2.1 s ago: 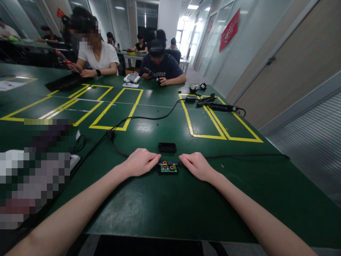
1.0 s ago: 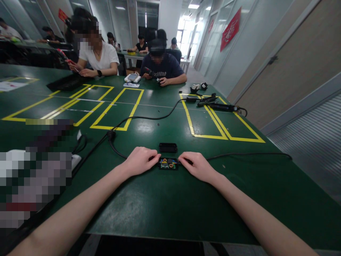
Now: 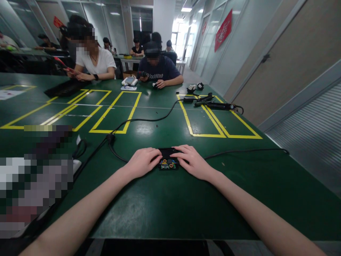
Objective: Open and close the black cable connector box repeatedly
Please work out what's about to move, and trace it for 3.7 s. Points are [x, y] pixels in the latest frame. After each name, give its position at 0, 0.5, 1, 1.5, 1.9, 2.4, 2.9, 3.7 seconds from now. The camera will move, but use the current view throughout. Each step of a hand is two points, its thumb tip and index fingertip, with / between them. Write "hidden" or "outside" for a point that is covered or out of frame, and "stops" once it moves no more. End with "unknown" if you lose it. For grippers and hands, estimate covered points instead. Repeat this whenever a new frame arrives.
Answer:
black connector box lid: [167, 152] [167, 153] [169, 154] [170, 159] [169, 164] stops
left hand: [160, 157]/[160, 158] [160, 159]/[158, 160] [159, 158]/[161, 155] [161, 163]/[164, 158] [164, 177]/[164, 161] [164, 171]/[164, 161] [165, 169]/[164, 164] [169, 169]/[168, 161]
right hand: [178, 158]/[168, 157] [178, 158]/[171, 160] [178, 157]/[173, 153] [180, 159]/[174, 159] [181, 165]/[174, 165] [174, 172]/[170, 162] [173, 167]/[170, 162] [173, 169]/[169, 161]

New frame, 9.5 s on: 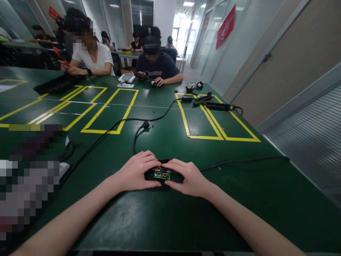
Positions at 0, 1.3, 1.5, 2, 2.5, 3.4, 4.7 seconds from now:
black connector box lid: [163, 162] [163, 158] [162, 149] stops
black connector box base: [161, 183] [161, 172] stops
black power cable with circuit board: [162, 174] [162, 172] [162, 172] [162, 169] [161, 167] [161, 165] [163, 158]
left hand: [162, 185]/[162, 169] [161, 180]/[162, 167] [162, 188]/[164, 164] [162, 181]/[164, 163] [164, 178]/[164, 159] [150, 164]/[154, 162] [150, 155]/[141, 163]
right hand: [166, 182]/[160, 168] [168, 178]/[161, 166] [175, 175]/[169, 168] [173, 169]/[172, 169] [172, 168]/[171, 168] [169, 171]/[165, 159] [177, 155]/[184, 164]

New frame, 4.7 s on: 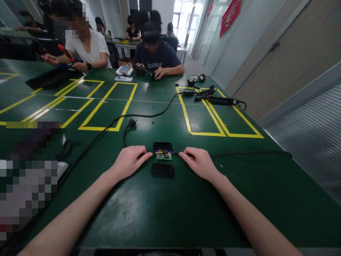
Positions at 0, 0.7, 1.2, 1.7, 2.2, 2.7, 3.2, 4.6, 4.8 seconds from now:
black connector box lid: [163, 146] [163, 146] [163, 146] [163, 146] [163, 146] [163, 146] [163, 146] [164, 157] [164, 158]
black power cable with circuit board: [164, 155] [163, 173] [163, 170] stops
left hand: [151, 153]/[142, 161] [151, 157]/[137, 169] [151, 157]/[139, 168] [151, 159]/[141, 169] [153, 163]/[148, 171] [150, 168]/[151, 171] [151, 167]/[154, 169] [157, 177]/[162, 158] [157, 176]/[162, 154]
right hand: [178, 153]/[186, 161] [179, 159]/[192, 172] [179, 158]/[191, 169] [177, 165]/[188, 173] [180, 168]/[177, 171] [176, 167]/[178, 173] [173, 167]/[176, 171] [172, 162]/[169, 153] [173, 161]/[168, 152]

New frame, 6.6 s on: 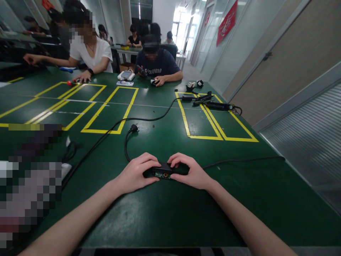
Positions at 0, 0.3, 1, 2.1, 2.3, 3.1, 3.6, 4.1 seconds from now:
black connector box base: [163, 176] [163, 176] [164, 172] [164, 176] [164, 176] [169, 173] stops
black power cable with circuit board: [162, 174] [163, 174] [164, 170] [164, 174] [164, 174] [169, 170] stops
right hand: [170, 177]/[172, 171] [171, 179]/[174, 175] [166, 175]/[161, 165] [166, 176]/[165, 170] [166, 175]/[167, 172] [168, 172]/[165, 165] [166, 174]/[165, 167] [167, 176]/[166, 170]

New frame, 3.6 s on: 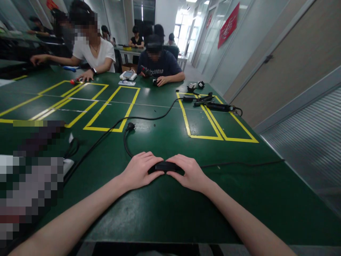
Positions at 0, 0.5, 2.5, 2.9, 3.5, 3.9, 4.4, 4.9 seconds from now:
black connector box lid: [165, 166] [166, 167] hidden hidden [242, 137] [239, 139] [240, 139] [236, 141]
black connector box base: [165, 170] [166, 172] hidden hidden [239, 145] [237, 144] [236, 143] [233, 145]
black power cable with circuit board: [165, 168] [166, 169] hidden hidden [238, 141] [237, 142] [236, 140] [236, 139]
left hand: [164, 172]/[163, 163] [164, 173]/[163, 167] [160, 170]/[162, 173] stops

